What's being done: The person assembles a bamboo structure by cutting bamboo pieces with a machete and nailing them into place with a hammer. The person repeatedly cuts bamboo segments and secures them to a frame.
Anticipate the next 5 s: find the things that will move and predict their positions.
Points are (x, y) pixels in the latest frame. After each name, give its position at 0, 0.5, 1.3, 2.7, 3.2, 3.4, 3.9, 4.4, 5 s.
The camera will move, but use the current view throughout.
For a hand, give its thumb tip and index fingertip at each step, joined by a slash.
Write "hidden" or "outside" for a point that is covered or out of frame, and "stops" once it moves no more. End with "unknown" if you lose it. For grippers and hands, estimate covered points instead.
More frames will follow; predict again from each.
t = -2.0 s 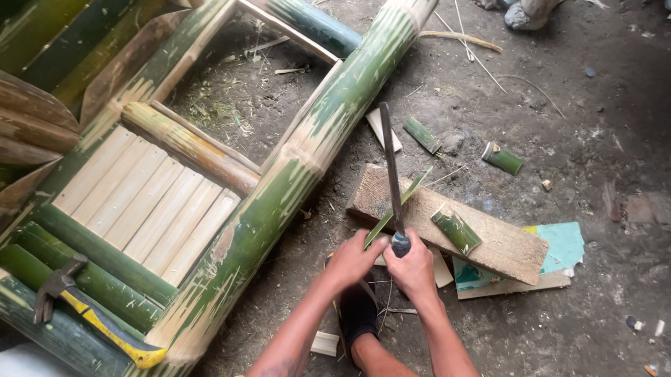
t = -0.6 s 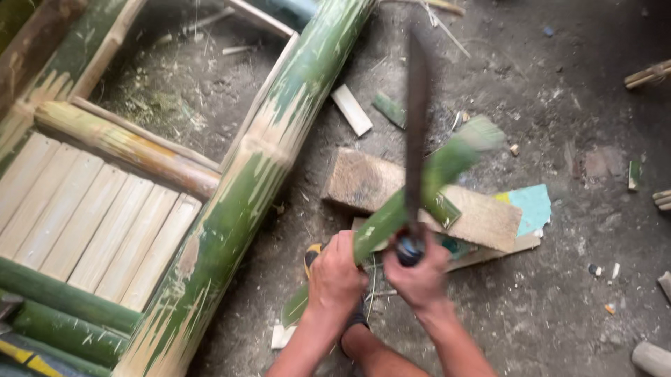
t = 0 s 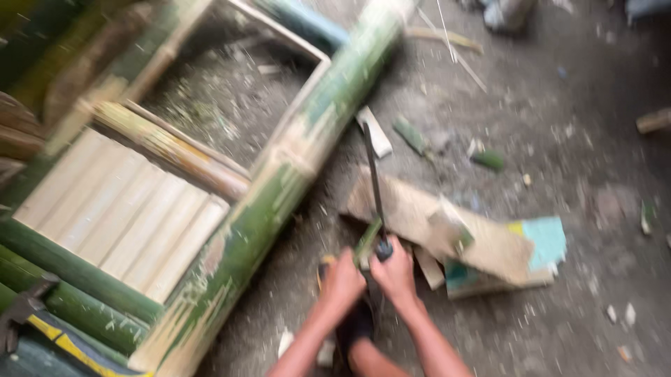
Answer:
machete: (375, 191) (384, 164) hidden (283, 201) hidden hidden hidden hidden hidden
yellow and black claw hammer: (68, 341) (68, 341) (68, 341) (68, 341) (29, 328) outside outside (74, 188) (60, 155)
green bamboo slat: (368, 241) (322, 253) (85, 223) (112, 224) (111, 217) stops
left hand: (359, 264)/(354, 257) (323, 227)/(309, 228) (66, 238)/(48, 206) outside outside outside outside outside (4, 182)/(1, 179)
right hand: (375, 249)/(384, 243) (355, 222)/(369, 195) (73, 218)/(72, 193) (75, 254)/(63, 227) (10, 362)/outside outside outside (81, 197)/(98, 203) (63, 166)/(84, 171)

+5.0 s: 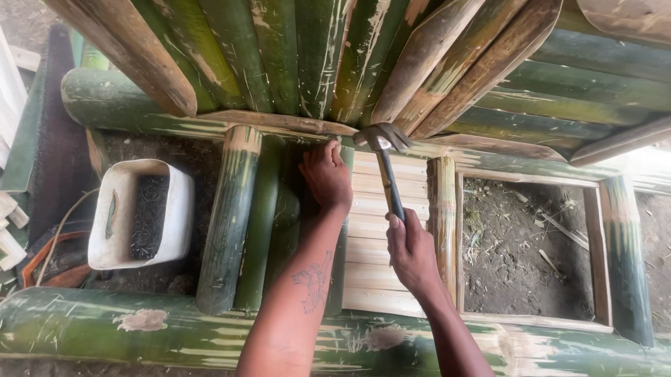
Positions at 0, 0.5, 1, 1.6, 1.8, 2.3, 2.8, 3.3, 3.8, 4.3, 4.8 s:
yellow and black claw hammer: (392, 194) (372, 192) (390, 204) (380, 182) (387, 181) (389, 193) (384, 195) (379, 193) (248, 244) (221, 280) (204, 284)
left hand: (337, 148)/(338, 144) (338, 152)/(339, 148) (341, 154)/(337, 146) (347, 199)/(337, 172) (348, 199)/(336, 172) (347, 200)/(338, 173) (347, 204)/(339, 174) (348, 205)/(339, 177) (66, 242)/(76, 234) (139, 246)/(141, 238) (121, 238)/(128, 237)
right hand: (393, 214)/(388, 220) (374, 217)/(383, 221) (393, 230)/(396, 233) (385, 204)/(390, 221) (388, 202)/(393, 218) (391, 218)/(399, 227) (381, 215)/(388, 215) (376, 209)/(386, 219) (236, 284)/(257, 290) (183, 328)/(194, 348) (159, 331)/(168, 349)

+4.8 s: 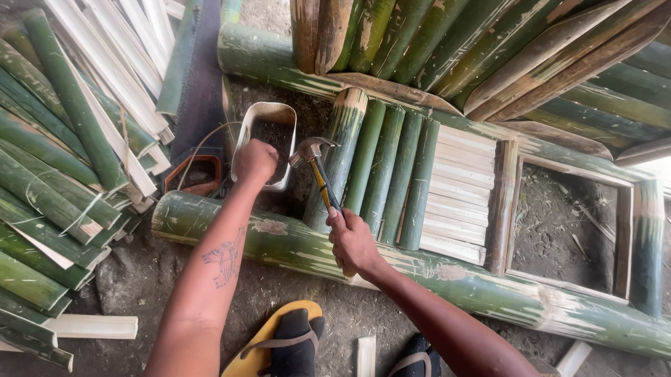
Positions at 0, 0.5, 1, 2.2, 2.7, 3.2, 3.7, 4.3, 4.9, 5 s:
yellow and black claw hammer: (328, 199) (365, 203) (428, 249) (451, 300) (447, 283) (447, 276) (452, 292) (469, 275) (445, 280) (460, 283)
left hand: (273, 154)/(276, 155) (278, 152)/(272, 157) (385, 205)/(391, 196) (413, 244)/(408, 256) (408, 251)/(403, 249) (408, 247)/(403, 249) (417, 227)/(428, 196) (413, 229)/(427, 191) stops
right hand: (332, 209)/(329, 226) (369, 215)/(365, 233) (443, 271)/(445, 291) (455, 323)/(452, 320) (461, 314)/(463, 290) (464, 307)/(463, 271) (471, 305)/(466, 281) (477, 313)/(481, 280) (455, 314)/(458, 280) (462, 312)/(471, 279)

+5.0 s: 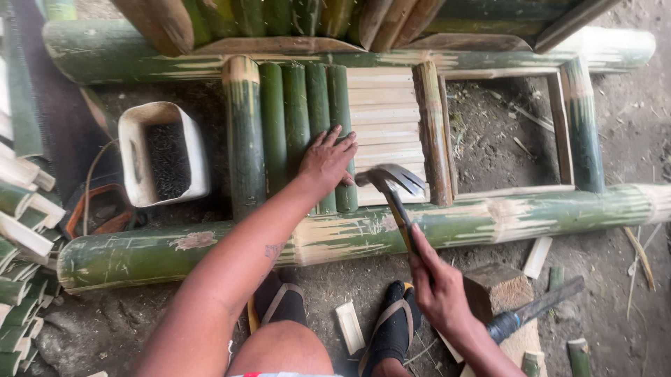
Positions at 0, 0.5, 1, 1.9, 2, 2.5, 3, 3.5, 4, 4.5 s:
yellow and black claw hammer: (407, 228) (389, 233) (393, 222) (250, 145) (260, 132) (282, 147) stops
green bamboo slat: outside outside outside outside outside outside outside (267, 241) (368, 169) (374, 166)
white plastic container of nails: (164, 154) (164, 154) (164, 154) (199, 166) (198, 163) (195, 168) stops
left hand: (350, 183)/(356, 142) (350, 183)/(355, 142) (348, 184)/(354, 144) (223, 184)/(225, 204) (185, 176)/(193, 188) outside outside (211, 236)/(200, 228) (382, 144)/(366, 106) (379, 132)/(365, 100)
right hand: (410, 259)/(410, 224) (409, 268)/(399, 232) (410, 257)/(398, 220) (254, 176)/(256, 151) (257, 174)/(264, 147) (204, 224)/(196, 203) (123, 276)/(109, 252) (372, 245)/(360, 186) (370, 227)/(393, 196) (381, 248)/(391, 219)

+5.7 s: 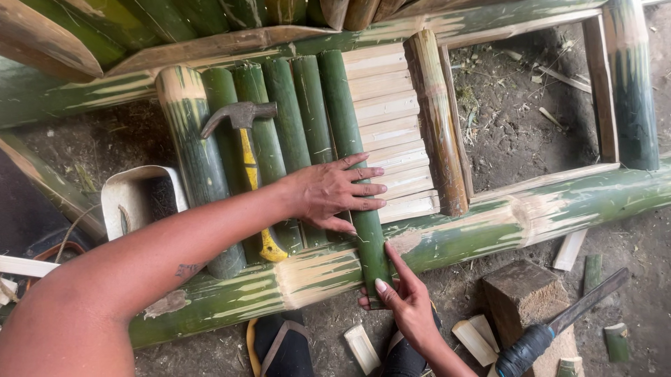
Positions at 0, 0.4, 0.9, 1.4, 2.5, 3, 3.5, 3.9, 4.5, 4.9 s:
machete: (561, 323) (561, 323) (568, 350) (580, 360) (548, 316) (538, 309) (530, 301) (524, 297) (514, 295) (585, 343)
green bamboo slat: (356, 180) (356, 177) (443, 274) (562, 354) (538, 357) (530, 346) (523, 341) (523, 345) (482, 336) (434, 342)
left hand: (353, 236)/(383, 202) (353, 236)/(382, 199) (467, 330)/(450, 278) (529, 352)/(485, 349) (478, 366)/(469, 354) (461, 354)/(464, 342) (458, 352)/(464, 338) (464, 353)/(474, 339) (460, 350)/(462, 337) (461, 356)/(445, 323)
right hand: (379, 284)/(388, 245) (379, 284)/(387, 244) (560, 375)/(560, 354) outside outside outside outside/(531, 373) (513, 370)/(529, 364) (498, 368)/(513, 361) outside

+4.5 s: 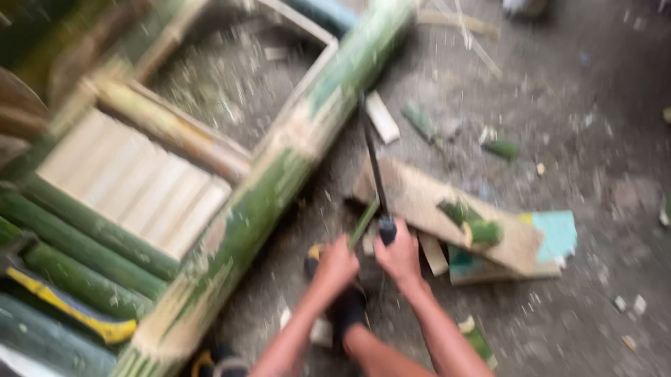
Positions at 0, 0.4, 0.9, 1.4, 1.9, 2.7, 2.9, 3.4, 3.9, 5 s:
machete: (376, 173) (396, 161) (374, 132) (374, 132) (374, 132) (374, 132) (374, 132) (374, 132) hidden hidden
yellow and black claw hammer: (58, 298) (58, 298) (58, 298) (58, 298) (73, 268) (90, 262) (115, 200) (137, 139) (117, 134) (120, 134)
green bamboo slat: (363, 224) (294, 262) (131, 179) (129, 190) stops
left hand: (354, 250)/(352, 239) (308, 255)/(288, 242) (109, 181)/(109, 183) (116, 197)/(88, 180) (13, 281)/(4, 271) outside (19, 238)/(30, 247) (29, 139)/(33, 143) (42, 136)/(44, 138) (102, 160)/(68, 152)
right hand: (378, 236)/(388, 221) (358, 221)/(364, 190) (149, 208)/(146, 176) (140, 217)/(125, 183) (77, 271)/(64, 233) (71, 309)/(73, 299) (86, 247)/(93, 236) (118, 154)/(140, 163) (96, 146)/(117, 146) (110, 141)/(132, 140)

